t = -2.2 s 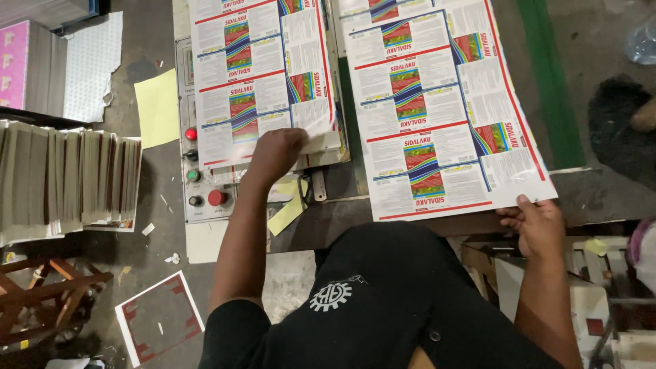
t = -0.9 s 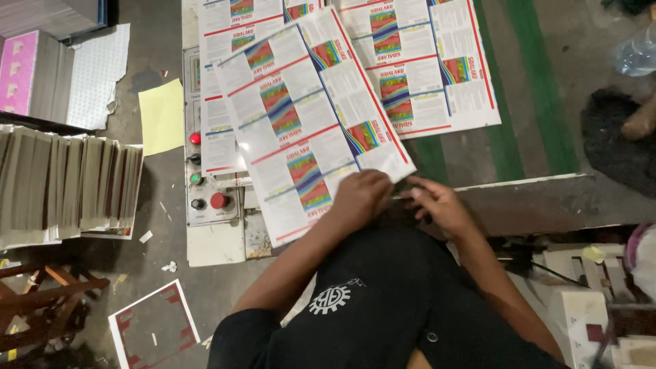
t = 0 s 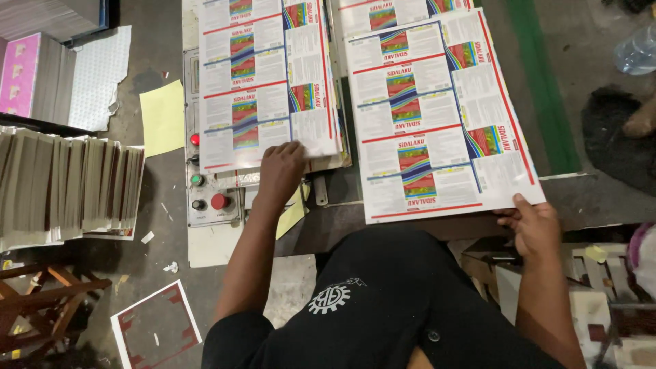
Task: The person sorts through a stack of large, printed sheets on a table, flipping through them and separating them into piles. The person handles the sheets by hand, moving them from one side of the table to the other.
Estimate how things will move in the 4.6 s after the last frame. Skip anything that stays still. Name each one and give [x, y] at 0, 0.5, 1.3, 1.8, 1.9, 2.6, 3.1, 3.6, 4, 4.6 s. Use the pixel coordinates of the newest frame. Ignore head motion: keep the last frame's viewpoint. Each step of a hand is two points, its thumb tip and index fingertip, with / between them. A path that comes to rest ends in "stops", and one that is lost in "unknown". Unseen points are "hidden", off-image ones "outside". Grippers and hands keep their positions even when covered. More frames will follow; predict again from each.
printed label sheet: [436, 118] [430, 119] [423, 37] [423, 37] [423, 37] [423, 37] hidden hidden hidden hidden
printed label sheet: [266, 80] [281, 85] [291, 109] [348, 118] [372, 114] [446, 119] [418, 102] [411, 40] stops
printed label sheet: hidden hidden [224, 86] [224, 86] [224, 86] [267, 78] [276, 70] [276, 71] [317, 100] [407, 108]
left hand: [303, 160]/[302, 149] [312, 147]/[309, 150] [362, 182]/[361, 177] [359, 178]/[358, 171] [337, 160]/[337, 155] [291, 136]/[292, 138] [310, 158]/[295, 129] [294, 159]/[296, 151] [363, 192]/[363, 180] [320, 155]/[308, 133]
right hand: [517, 196]/[511, 193] [511, 203]/[505, 200] [442, 186]/[436, 175] [447, 180]/[441, 178] [468, 178]/[465, 173] [524, 202]/[521, 196] [499, 177]/[498, 169] [485, 159]/[487, 147] [424, 178]/[415, 170] [492, 181]/[492, 175]

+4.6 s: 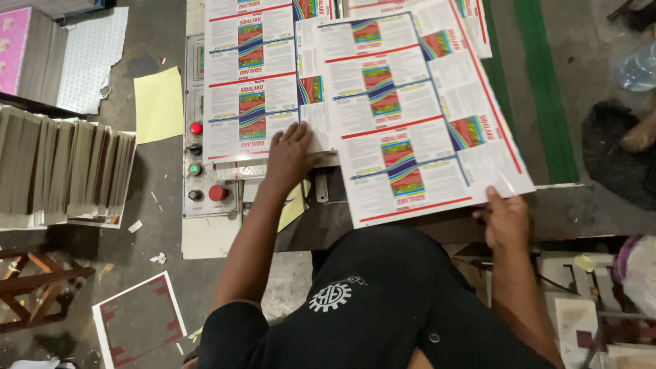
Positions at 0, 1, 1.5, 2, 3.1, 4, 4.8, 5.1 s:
printed label sheet: [415, 113] [427, 86] [438, 40] [438, 40] hidden hidden hidden hidden
printed label sheet: [266, 72] [268, 73] [304, 96] [366, 114] [431, 108] [429, 32] [429, 32] hidden
printed label sheet: hidden hidden [215, 81] [215, 81] [271, 71] [329, 115] [436, 122] [440, 121]
printed label sheet: hidden hidden hidden hidden hidden [227, 78] [272, 73] [270, 69]
left hand: [321, 155]/[310, 132] [295, 131]/[286, 137] [369, 182]/[369, 174] [341, 162]/[340, 158] [289, 130]/[282, 133] [397, 205]/[390, 196] [301, 151]/[303, 144] [289, 130]/[287, 133]
right hand: [489, 189]/[489, 183] [482, 164]/[480, 159] [429, 183]/[424, 170] [462, 184]/[457, 181] [503, 187]/[499, 183] [406, 196]/[399, 195] [507, 206]/[505, 201] [509, 209]/[506, 205]

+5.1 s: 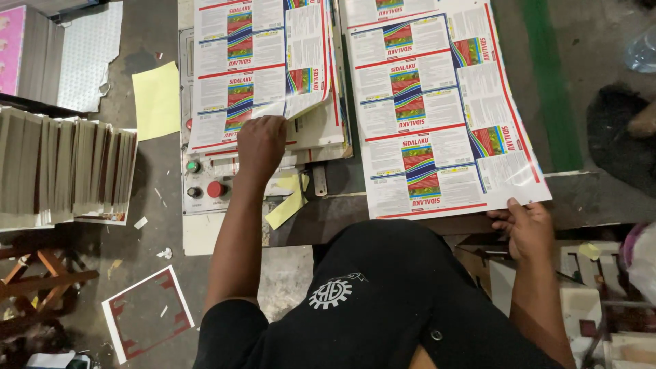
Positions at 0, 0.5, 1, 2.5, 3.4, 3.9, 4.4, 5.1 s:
printed label sheet: [439, 111] [427, 80] [432, 43] [432, 43] hidden hidden hidden hidden
printed label sheet: [261, 62] [261, 66] [295, 83] [434, 110] [425, 22] stops
printed label sheet: hidden hidden [208, 88] [265, 71] [276, 85] [344, 109] [432, 106] [417, 91]
printed label sheet: hidden hidden hidden hidden hidden [228, 88] [275, 79] [261, 86]
left hand: [285, 124]/[283, 127] [275, 117]/[272, 118] [354, 165]/[356, 156] [297, 136]/[286, 142] [337, 149]/[337, 144] [369, 177]/[368, 166] [320, 166]/[311, 142] [293, 152]/[292, 150]
right hand: [511, 199]/[508, 195] [489, 161]/[486, 157] [429, 182]/[424, 168] [513, 195]/[509, 189] [432, 174]/[428, 162] [439, 169]/[434, 165] [518, 185]/[514, 182] [498, 166]/[493, 164]

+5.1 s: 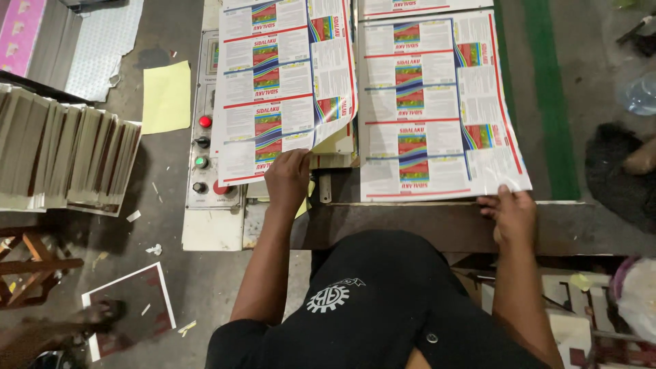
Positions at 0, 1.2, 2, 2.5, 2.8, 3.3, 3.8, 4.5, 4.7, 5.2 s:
printed label sheet: [436, 105] [439, 3] [439, 3] [439, 3] hidden hidden hidden hidden hidden hidden
printed label sheet: [287, 87] [401, 116] [458, 131] [460, 101] [479, 55] [479, 55] [479, 55] [479, 55] hidden hidden
printed label sheet: hidden [273, 64] [285, 72] [284, 69] [264, 64] [357, 108] [453, 121] [444, 118] [438, 95] [454, 46]
printed label sheet: hidden hidden hidden hidden [321, 96] [321, 96] [321, 96] [285, 76] [284, 74] [319, 101]
left hand: [307, 155]/[307, 152] [330, 158]/[328, 145] [315, 138]/[313, 139] [302, 120]/[289, 126] [273, 112]/[274, 114] [404, 203]/[403, 191] [332, 164]/[325, 140] [314, 141]/[310, 143] [314, 141]/[312, 142] [377, 179]/[376, 175]
right hand: [503, 186]/[498, 183] [482, 194]/[479, 190] [518, 216]/[515, 211] [496, 171]/[493, 168] [480, 186]/[483, 173] [424, 188]/[418, 184] [521, 214]/[518, 209] [516, 204]/[512, 199] [507, 177]/[504, 175] [443, 192]/[439, 179]

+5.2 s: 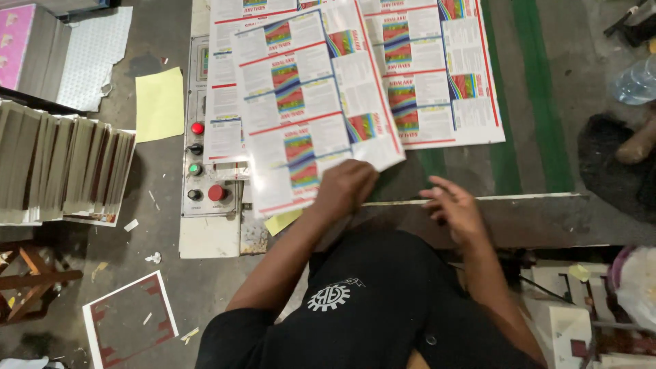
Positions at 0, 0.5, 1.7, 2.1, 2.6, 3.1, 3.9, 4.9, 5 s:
printed label sheet: [313, 103] [379, 120] [442, 107] [445, 55] [445, 55] [445, 55] [445, 55] hidden hidden
printed label sheet: [223, 77] [223, 77] [286, 90] [294, 95] [347, 120] [430, 120] [434, 120] [449, 40] [449, 40]
printed label sheet: hidden hidden hidden [233, 81] [233, 81] [233, 81] [295, 79] [363, 117] [381, 119]
left hand: [373, 179]/[372, 175] [356, 166]/[353, 162] [321, 142]/[318, 145] [342, 163]/[341, 160] [395, 195]/[393, 186] [327, 158]/[316, 133] [320, 137]/[320, 138] [400, 201]/[399, 190] [380, 182]/[380, 175]
right hand: [439, 191]/[435, 178] [469, 190]/[466, 184] [498, 190]/[495, 183] [474, 191]/[475, 179] [435, 193]/[428, 189] [506, 207]/[503, 200] [504, 208]/[501, 203] [435, 195]/[428, 191] [454, 194]/[447, 190]

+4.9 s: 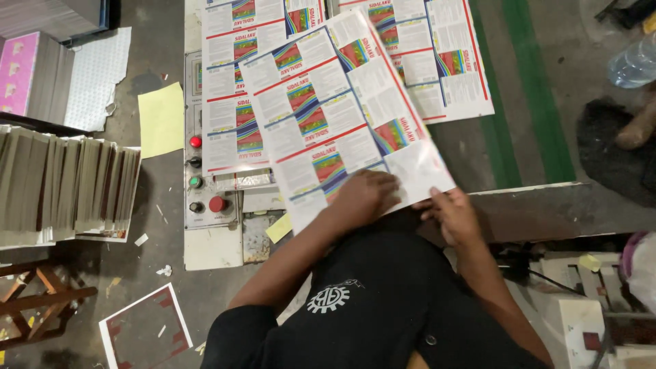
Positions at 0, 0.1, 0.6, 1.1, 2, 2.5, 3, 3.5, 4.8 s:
printed label sheet: [338, 121] [356, 121] [430, 123] [439, 122] [412, 45] [412, 45] [412, 45] [412, 45] hidden
printed label sheet: [231, 87] [231, 87] [231, 87] [272, 78] [253, 68] [327, 111] [408, 114] [433, 122] [434, 32]
printed label sheet: hidden hidden hidden hidden [297, 108] [297, 108] [297, 108] [268, 77] [363, 120]
left hand: [395, 200]/[394, 188] [375, 182]/[374, 174] [321, 161]/[313, 140] [310, 158]/[307, 145] [258, 108]/[257, 111] [397, 190]/[392, 182] [332, 158]/[324, 137] [307, 145]/[306, 145] [364, 175]/[363, 165]
right hand: [433, 192]/[425, 188] [452, 189]/[445, 185] [514, 202]/[511, 194] [521, 209]/[516, 204] [482, 181]/[486, 169] [408, 184]/[400, 183] [495, 189]/[491, 184] [514, 202]/[510, 197] [458, 185]/[453, 181]

